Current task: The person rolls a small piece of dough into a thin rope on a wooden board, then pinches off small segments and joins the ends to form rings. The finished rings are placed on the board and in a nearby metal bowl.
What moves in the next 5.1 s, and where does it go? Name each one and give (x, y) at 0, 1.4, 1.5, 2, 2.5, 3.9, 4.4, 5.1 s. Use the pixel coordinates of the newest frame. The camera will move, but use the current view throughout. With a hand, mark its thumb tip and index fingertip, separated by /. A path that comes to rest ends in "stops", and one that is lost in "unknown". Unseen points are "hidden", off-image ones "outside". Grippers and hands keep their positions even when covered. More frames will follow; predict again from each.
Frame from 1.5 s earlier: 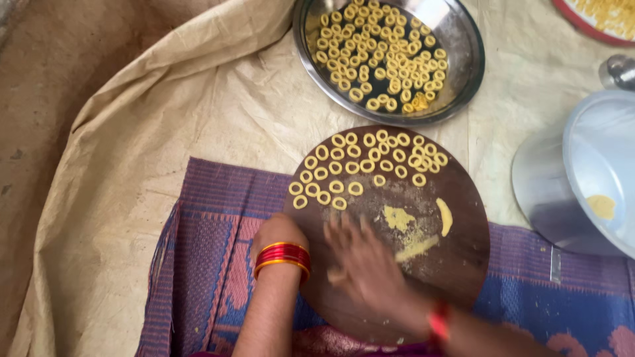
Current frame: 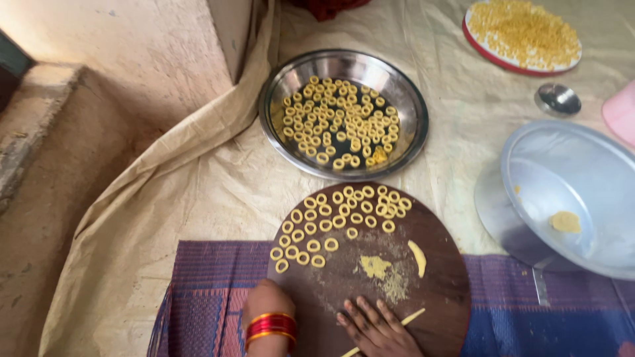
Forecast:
long thin dough rope: (382, 334) (362, 301) (368, 316) (372, 330) (373, 330) (383, 338) (377, 317) (390, 342)
short thick dough piece: (419, 258) (419, 258) (419, 258) (416, 243) (416, 228) stops
right hand: (351, 339)/(340, 309) (351, 284)/(349, 243) (357, 311)/(352, 265) (418, 255)/(420, 239) (382, 316)/(380, 273) (398, 348)/(385, 305) (342, 332)/(338, 284) outside/(346, 336)

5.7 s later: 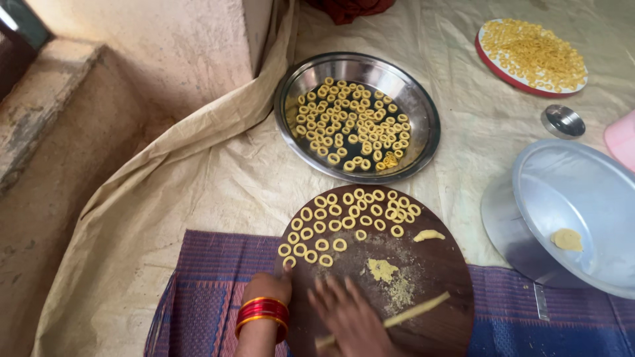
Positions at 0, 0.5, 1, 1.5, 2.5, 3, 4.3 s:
long thin dough rope: (383, 323) (380, 312) (370, 296) (374, 334) (384, 339) (360, 290) (377, 307)
left hand: (290, 264)/(267, 285) (272, 246)/(268, 282) (251, 238)/(267, 277) (276, 285)/(265, 283) (290, 280)/(267, 281) (270, 283)/(264, 280) (268, 283)/(263, 283)
right hand: (319, 330)/(317, 292) (308, 315)/(315, 273) (294, 290)/(299, 256) (339, 346)/(336, 304) (360, 354)/(357, 313) (364, 256)/(373, 217) (410, 293)/(405, 253)

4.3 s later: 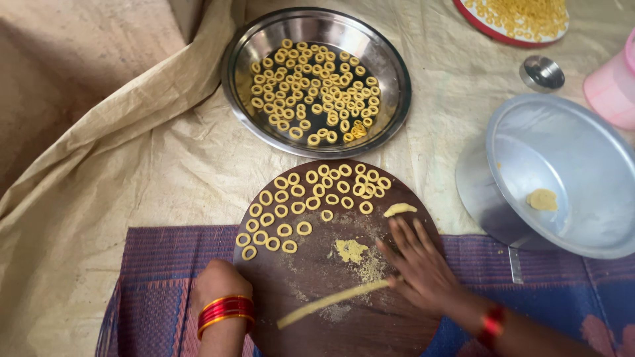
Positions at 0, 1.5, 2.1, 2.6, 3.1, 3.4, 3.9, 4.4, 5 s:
long thin dough rope: (355, 292) (367, 307) (368, 301) (361, 295) (355, 297) stops
round wooden board: (339, 262) (339, 262) (339, 262) (339, 262) (339, 262) (353, 265) (348, 282) (340, 288) (339, 279)
left hand: (231, 282)/(227, 281) (226, 277)/(228, 278) (238, 247)/(220, 277) (243, 251)/(221, 281) (235, 280)/(227, 285) (243, 294)/(235, 283) (243, 307)/(235, 302) (247, 304)/(234, 294) outside/(271, 354)
right hand: (385, 278)/(379, 236) (310, 348)/(299, 302) (271, 319)/(269, 283) (263, 263)/(262, 226) (462, 271)/(457, 262) (436, 281)/(432, 277) (433, 298)/(426, 296) (430, 300)/(432, 279) (346, 318)/(340, 309)

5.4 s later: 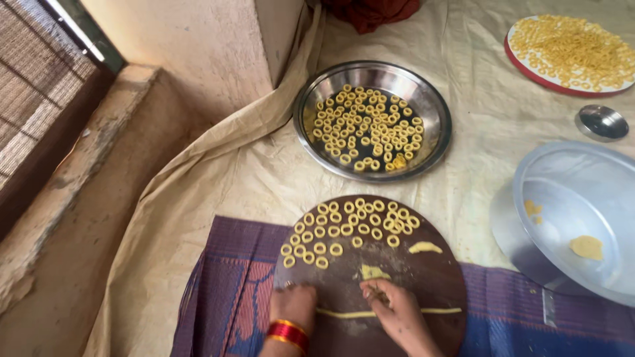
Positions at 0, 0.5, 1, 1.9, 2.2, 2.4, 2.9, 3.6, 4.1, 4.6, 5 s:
long thin dough rope: (382, 312) (374, 311) (367, 283) (366, 303) (368, 298) (374, 297) (390, 298) (389, 301) stops
small dough ring: hidden hidden hidden (334, 280) (338, 283) (340, 284) (344, 292) (352, 312) (300, 272) (292, 262) (293, 267)
left hand: (306, 298)/(308, 301) (329, 302)/(329, 295) (336, 313)/(335, 314) (334, 290)/(334, 286) (337, 294)/(338, 288) (342, 300)/(340, 286) (337, 294)/(347, 294) (352, 315)/(353, 313) (297, 275)/(298, 275) (289, 270)/(294, 264) (281, 271)/(287, 265)
right hand: (366, 293)/(363, 286) (342, 309)/(338, 293) (357, 290)/(354, 279) (342, 301)/(349, 279) (346, 293)/(352, 275) (349, 292)/(353, 275) (392, 270)/(395, 257) (387, 273)/(389, 261) (382, 276)/(383, 264) (378, 276)/(380, 265) (376, 277)/(379, 265)

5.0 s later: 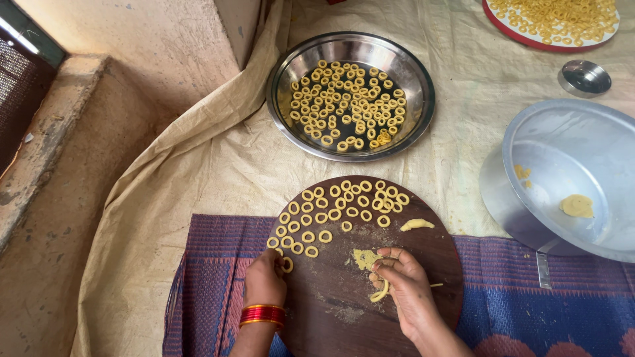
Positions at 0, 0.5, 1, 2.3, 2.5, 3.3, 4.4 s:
long thin dough rope: (385, 289) (369, 290) (363, 294) (364, 269) (366, 268) (363, 289) (395, 276)
small dough ring: hidden hidden hidden hidden hidden (340, 279) (350, 287)
left hand: (274, 270)/(279, 263) (327, 271)/(325, 256) (349, 290)/(348, 280) (341, 294)/(347, 296) (342, 294)/(346, 295) (339, 289)/(339, 279) (344, 295)/(349, 288)
right hand: (376, 266)/(378, 253) (368, 273)/(369, 257) (366, 283)/(359, 260) (371, 275)/(368, 264) (368, 277)/(365, 266) (351, 295)/(347, 292) (393, 256)/(387, 254)

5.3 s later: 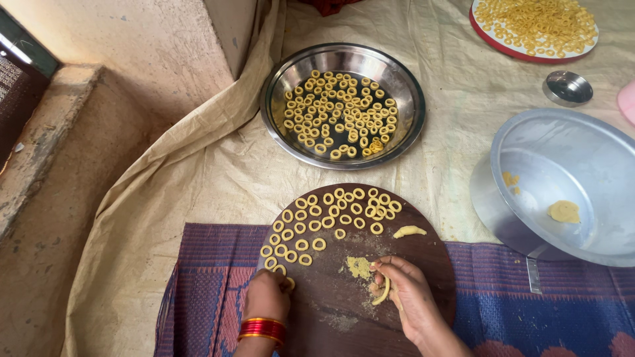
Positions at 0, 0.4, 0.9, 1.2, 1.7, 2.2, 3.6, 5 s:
long thin dough rope: (386, 287) (386, 285) (357, 279) (350, 292) (348, 288) (354, 283) (360, 305) (380, 292)
small dough ring: hidden hidden hidden hidden hidden hidden (342, 279) (313, 281)
left hand: (287, 288)/(287, 284) (278, 280)/(280, 276) (306, 279)/(303, 274) (332, 286)/(330, 278) (328, 289)/(330, 291) (343, 303)/(345, 310) (332, 287)/(340, 280) (310, 275)/(312, 267)
right hand: (380, 266)/(374, 267) (380, 264)/(374, 266) (358, 287)/(350, 274) (351, 301)/(343, 277) (356, 295)/(349, 282) (360, 283)/(356, 274) (351, 289)/(347, 289) (370, 269)/(363, 272)

